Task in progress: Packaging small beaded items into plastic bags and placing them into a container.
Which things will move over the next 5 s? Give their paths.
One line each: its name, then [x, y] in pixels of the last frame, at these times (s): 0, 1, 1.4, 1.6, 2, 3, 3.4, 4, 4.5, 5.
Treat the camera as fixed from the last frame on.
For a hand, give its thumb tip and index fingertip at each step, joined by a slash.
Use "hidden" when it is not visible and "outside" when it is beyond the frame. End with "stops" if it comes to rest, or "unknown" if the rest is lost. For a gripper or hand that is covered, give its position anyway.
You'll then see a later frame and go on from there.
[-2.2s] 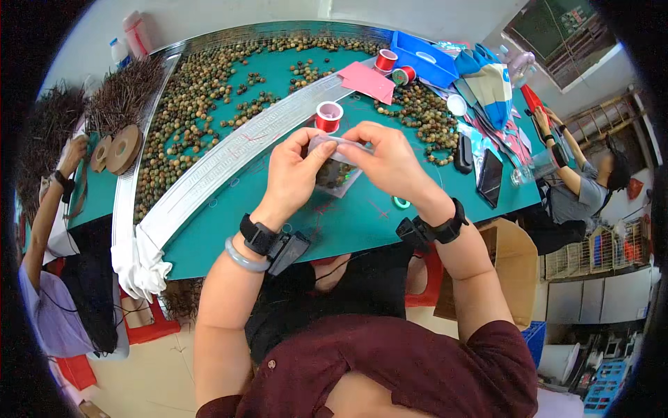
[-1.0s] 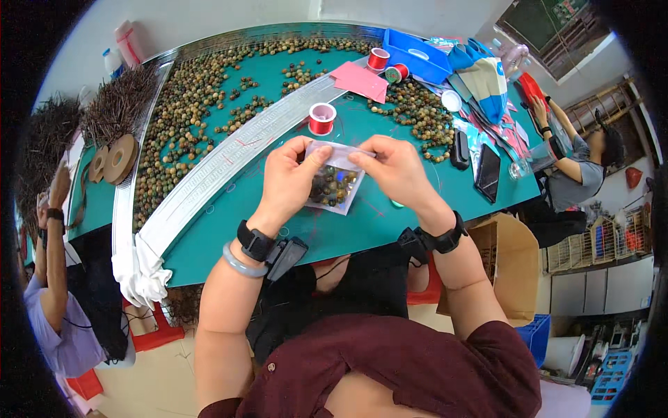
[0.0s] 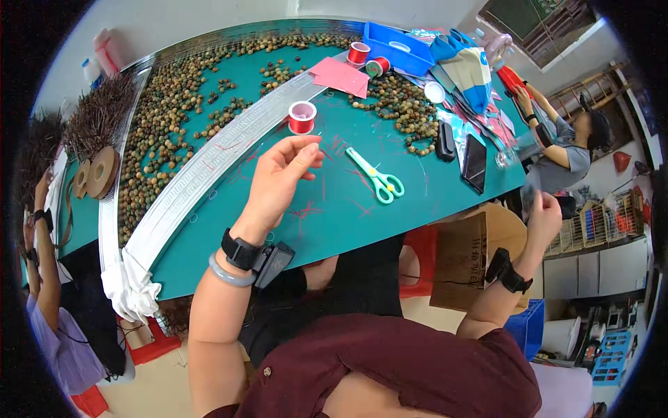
pink zip pouch: [341, 76] [339, 72] [331, 67] [316, 103] [315, 120] [335, 171] [333, 174] [319, 157] [315, 156] [299, 144]
green-brown bead bracelet: hidden hidden hidden hidden hidden hidden hidden [418, 140] [352, 116] [335, 116]
left hand: [312, 147]/[318, 141] [316, 152]/[320, 145] [314, 146]/[312, 131] [310, 143]/[315, 127] [309, 144]/[316, 155] [346, 198]/[338, 144] [332, 196]/[326, 150] [328, 184]/[309, 134] [325, 176]/[304, 132] [326, 163]/[293, 120]
right hand: [540, 187]/[543, 192] [362, 90]/[365, 90] [356, 89]/[359, 90] [311, 140]/[317, 138] [315, 153]/[325, 155] [344, 178]/[345, 165] [346, 180]/[343, 170] [424, 152]/[422, 136] [396, 93]/[383, 81] [374, 95]/[360, 81]

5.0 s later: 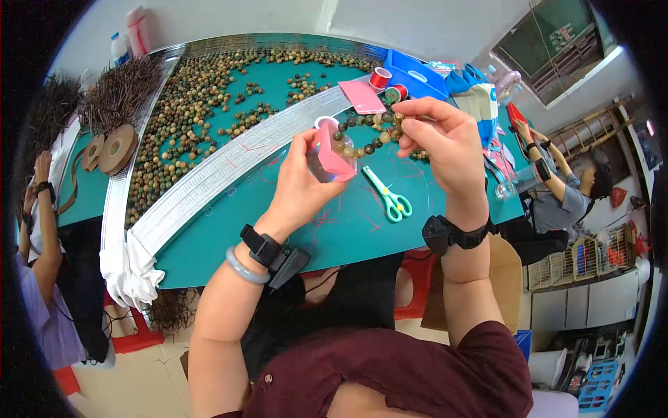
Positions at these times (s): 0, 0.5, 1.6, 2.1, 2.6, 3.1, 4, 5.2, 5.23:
pink zip pouch: [331, 155] [332, 155] [338, 174] [344, 186] [342, 189] [342, 199] [344, 195] hidden hidden
green-brown bead bracelet: [367, 134] [356, 140] [335, 183] [340, 193] [338, 194] [338, 204] [339, 201] hidden hidden
left hand: [347, 177]/[321, 132] [346, 179]/[321, 131] [329, 149]/[330, 151] [337, 158]/[337, 161] [332, 153]/[332, 157] [342, 171]/[342, 170] [339, 164]/[338, 170] [342, 164]/[343, 158] [342, 164]/[343, 158]
right hand: [404, 120]/[393, 106] [380, 130]/[366, 114] [352, 161]/[348, 145] [350, 166]/[355, 163] [355, 168]/[361, 170] [357, 180]/[363, 179] [360, 181]/[362, 179] [402, 129]/[407, 121] [396, 124]/[399, 116]

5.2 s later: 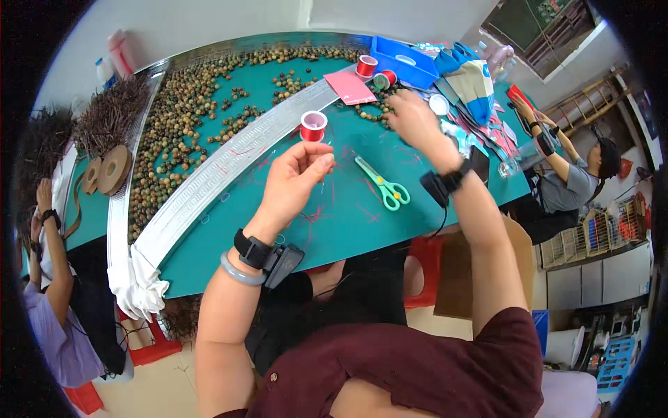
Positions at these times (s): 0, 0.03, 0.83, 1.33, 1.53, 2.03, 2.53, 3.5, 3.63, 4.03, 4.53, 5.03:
pink zip pouch: [350, 87] [350, 87] [337, 124] [355, 142] [347, 155] [338, 153] [334, 158] [325, 159] [324, 159] [322, 156] [317, 151] [313, 153]
green-brown bead bracelet: hidden hidden hidden hidden hidden hidden hidden [417, 132] [420, 129] [367, 123] [336, 133] [316, 152]
left hand: [329, 158]/[331, 152] [330, 158]/[331, 152] [327, 154]/[331, 148] [331, 161]/[334, 169] [333, 167]/[333, 178] [327, 175]/[315, 186] [335, 183]/[323, 186] [339, 181]/[319, 142] [339, 181]/[319, 141] [338, 178]/[313, 133] [338, 173]/[309, 129] [336, 170]/[305, 130]
right hand: [394, 115]/[398, 106] [387, 111]/[389, 103] [336, 157]/[344, 159] [337, 171]/[347, 175] [338, 174]/[348, 180] [342, 171]/[351, 175] [345, 178]/[350, 169] [418, 124]/[424, 122] [418, 115]/[422, 113] [382, 104]/[383, 94] [349, 119]/[351, 109] [321, 170]/[326, 150]

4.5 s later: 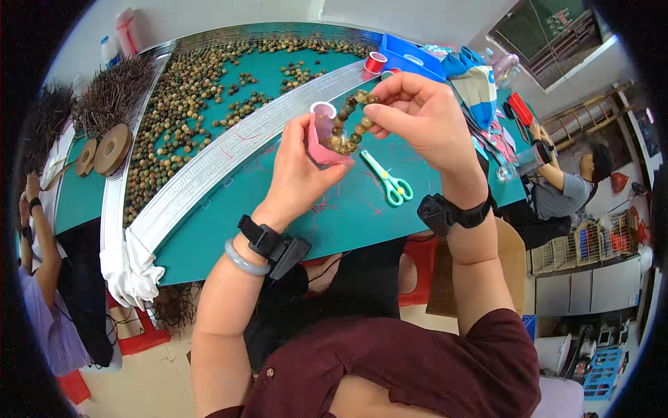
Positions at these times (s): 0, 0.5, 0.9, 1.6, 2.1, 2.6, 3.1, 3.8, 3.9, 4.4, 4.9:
pink zip pouch: [327, 141] [324, 142] [339, 162] [336, 164] [338, 186] [337, 181] [333, 196] [331, 201] [329, 202] [327, 208] [520, 207]
green-brown bead bracelet: [352, 122] [327, 141] [337, 170] [333, 173] [335, 190] [333, 189] [331, 201] [329, 206] [327, 207] [324, 213] [518, 209]
left hand: [347, 164]/[320, 118] [344, 161]/[316, 119] [327, 134]/[330, 136] [321, 131]/[325, 135] [336, 149]/[335, 155] [332, 146]/[332, 150] [341, 164]/[338, 167] [340, 170]/[336, 170] [339, 169]/[336, 169] [341, 181]/[337, 177] [338, 158]/[342, 146]
right hand: [367, 110]/[368, 101] [333, 158]/[338, 140] [356, 146]/[350, 126] [356, 148]/[361, 150] [344, 161]/[350, 159] [360, 162]/[365, 163] [348, 173]/[351, 170] [353, 183]/[362, 188] [349, 182]/[362, 189] [349, 188]/[359, 194] [530, 209]/[528, 215]

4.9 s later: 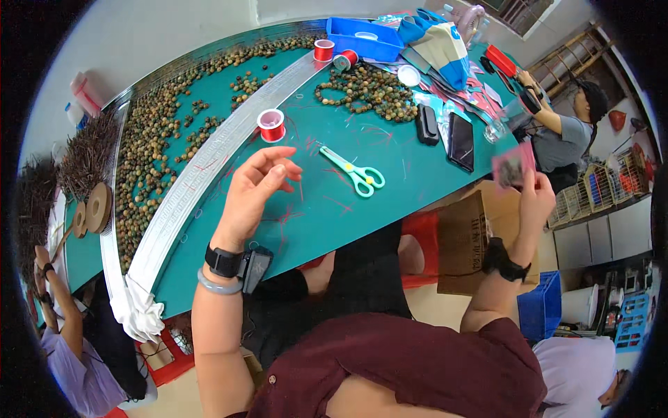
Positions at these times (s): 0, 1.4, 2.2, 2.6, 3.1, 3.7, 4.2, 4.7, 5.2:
stack of teal zip pouches: [438, 109] [428, 95] [446, 104] [434, 55] [288, 81] [272, 87] stops
teal zip pouch: hidden hidden hidden hidden hidden [269, 125] [288, 116] [290, 138] [292, 165]
left hand: [283, 167]/[291, 151] [287, 172]/[290, 157] [290, 174]/[294, 158] [293, 174]/[296, 161] [293, 171]/[295, 158] [296, 174]/[285, 142] [276, 164]/[279, 146] [277, 158]/[284, 172] [292, 184]/[276, 193]
right hand: [525, 169]/[524, 175] [429, 89]/[440, 83] [449, 102]/[460, 90] [443, 51]/[458, 45] [308, 59]/[312, 62] [285, 127]/[293, 120] [282, 157]/[282, 148] [292, 164]/[298, 162] [305, 185]/[304, 171]

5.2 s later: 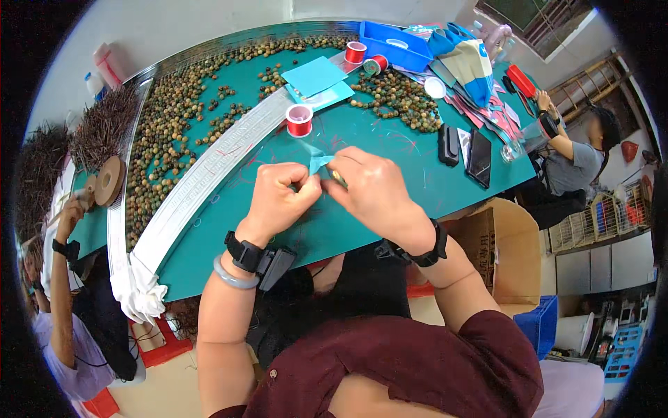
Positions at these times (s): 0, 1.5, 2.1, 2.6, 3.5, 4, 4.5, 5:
teal zip pouch: [319, 161] [297, 151] [297, 150] [288, 147] [310, 168] [313, 180] [315, 176] [318, 186]
green-brown bead bracelet: hidden [310, 119] [294, 116] [291, 146] [309, 179] [312, 188] [316, 185] [317, 194]
left hand: [316, 180]/[300, 187] [323, 170]/[291, 127] [324, 167]/[286, 124] [317, 163]/[279, 127] [295, 141]/[299, 143] [304, 147]/[306, 151] [296, 141]/[300, 143] [313, 154]/[311, 160]
right hand: [330, 182]/[331, 168] [317, 96]/[321, 88] [309, 99]/[307, 90] [301, 158]/[306, 121] [313, 147]/[318, 139] [314, 156]/[320, 145] [329, 151]/[337, 148] [320, 163]/[324, 156]

